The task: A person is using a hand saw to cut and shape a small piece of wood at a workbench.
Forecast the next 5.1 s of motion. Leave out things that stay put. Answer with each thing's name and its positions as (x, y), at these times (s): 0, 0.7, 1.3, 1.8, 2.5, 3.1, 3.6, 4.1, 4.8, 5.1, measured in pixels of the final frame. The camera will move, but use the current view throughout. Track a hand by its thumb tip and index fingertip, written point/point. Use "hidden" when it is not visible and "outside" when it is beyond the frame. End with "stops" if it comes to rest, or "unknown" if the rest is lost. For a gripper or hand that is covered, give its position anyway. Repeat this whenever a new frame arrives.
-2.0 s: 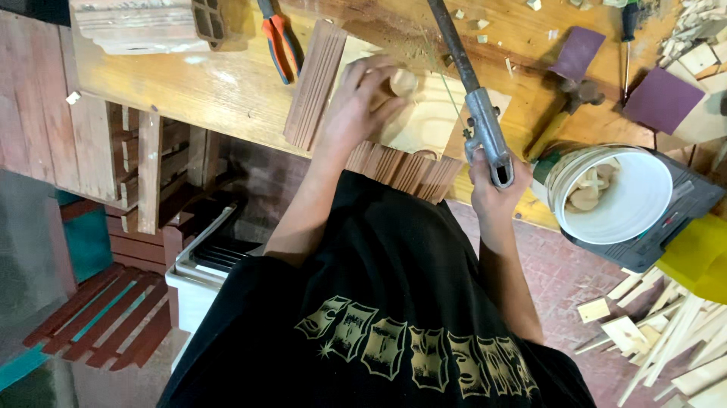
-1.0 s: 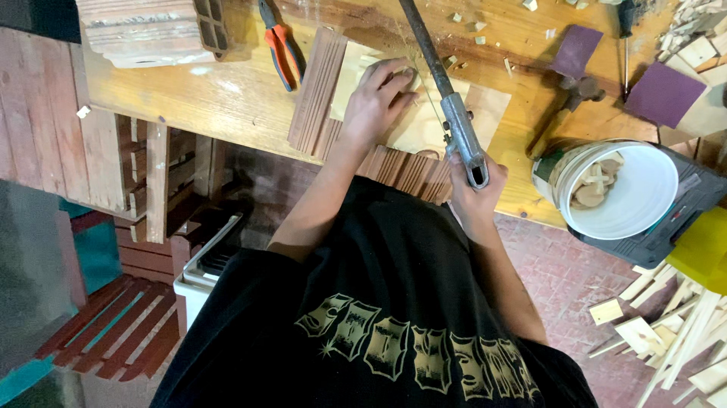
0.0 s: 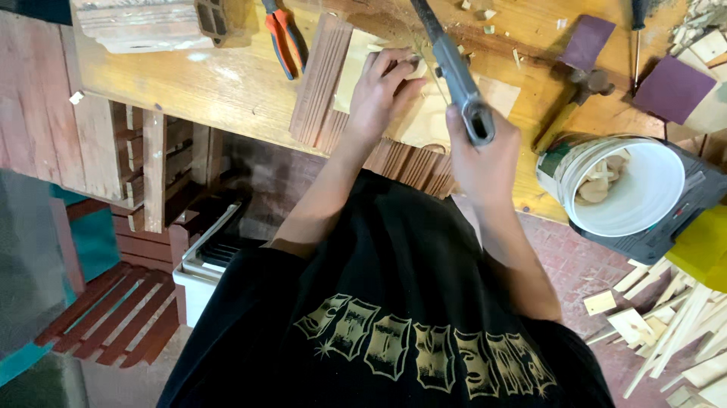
hacksaw with grey metal handle: (443, 51) (439, 35) (448, 42) (439, 42) (435, 35) (434, 41) (444, 39) (448, 28) (458, 32) (452, 27)
right hand: (454, 107)/(469, 139) (453, 86)/(464, 120) (457, 91)/(460, 119) (449, 93)/(462, 123) (444, 88)/(458, 122) (444, 91)/(463, 126) (451, 91)/(460, 124) (446, 74)/(450, 98) (460, 83)/(463, 108) (453, 75)/(451, 93)

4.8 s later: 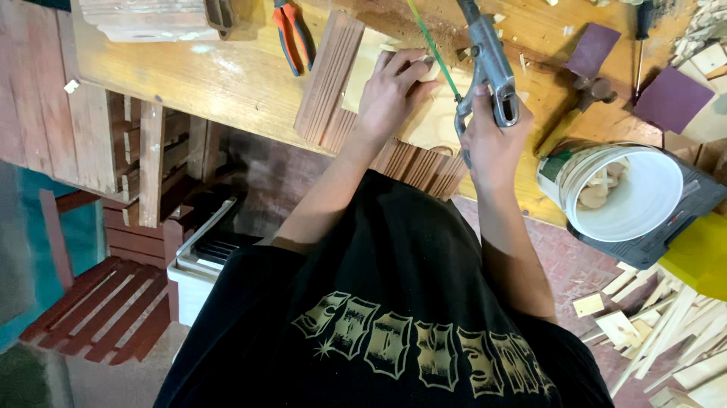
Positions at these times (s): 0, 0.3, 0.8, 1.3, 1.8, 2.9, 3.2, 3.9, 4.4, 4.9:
hacksaw with grey metal handle: (479, 34) (474, 28) (473, 29) (483, 28) (482, 37) (475, 41) (476, 43) (481, 47) (469, 35) (465, 22)
right hand: (479, 85)/(480, 110) (473, 77)/(469, 95) (474, 76)/(482, 108) (482, 82)/(485, 112) (479, 90)/(482, 119) (477, 97)/(475, 123) (476, 102)/(470, 123) (477, 104)/(476, 127) (469, 88)/(474, 121) (466, 70)/(470, 96)

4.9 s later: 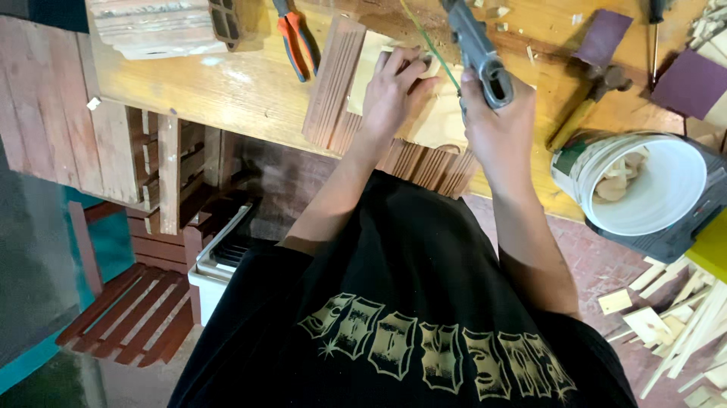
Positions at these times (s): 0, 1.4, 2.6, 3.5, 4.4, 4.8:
hacksaw with grey metal handle: (462, 23) (520, 63) (486, 71) (483, 73) (470, 13) (463, 9)
left hand: (436, 77)/(422, 71) (439, 92)/(438, 55) (438, 84)/(429, 72) (437, 82)/(428, 73) (436, 81)/(433, 67) (436, 81)/(428, 73)
right hand: (466, 70)/(472, 96) (512, 123)/(508, 138) (496, 140)/(494, 162) (491, 141)/(494, 171) (467, 48)/(473, 86) (464, 58)/(475, 87)

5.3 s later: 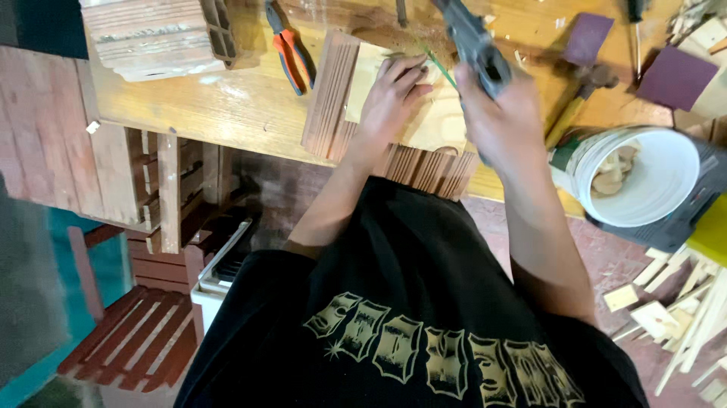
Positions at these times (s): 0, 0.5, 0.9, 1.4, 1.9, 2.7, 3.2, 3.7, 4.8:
hacksaw with grey metal handle: (461, 23) (462, 22) (448, 24) (444, 32) (443, 35) (480, 28) (465, 40) (456, 35) (443, 31)
small round wooden piece: (426, 74) (428, 76) (425, 72) (428, 71) (428, 72) (428, 71) (427, 71) (425, 70) (415, 60)
left hand: (431, 86)/(420, 77) (433, 86)/(426, 70) (434, 83)/(428, 70) (431, 82)/(420, 69) (436, 88)/(426, 80) (435, 88)/(419, 76) (437, 87)/(419, 77) (435, 83)/(420, 77) (426, 70)/(416, 64)
right hand: (457, 58)/(478, 95) (458, 46)/(477, 81) (443, 55)/(467, 83) (439, 65)/(467, 93) (440, 78)/(465, 103) (488, 85)/(506, 116) (474, 92)/(500, 125) (466, 82)/(493, 115) (455, 89)/(480, 115)

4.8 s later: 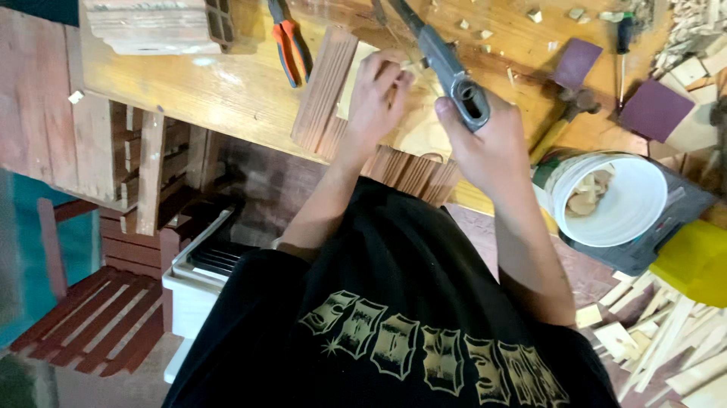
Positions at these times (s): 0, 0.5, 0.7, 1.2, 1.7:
hacksaw with grey metal handle: (432, 45) (425, 61) (424, 60) (427, 53) (444, 52)
left hand: (416, 81)/(408, 74) (383, 40)/(373, 29) (381, 33)/(369, 21) (381, 33)/(382, 43) (386, 78)/(389, 84)

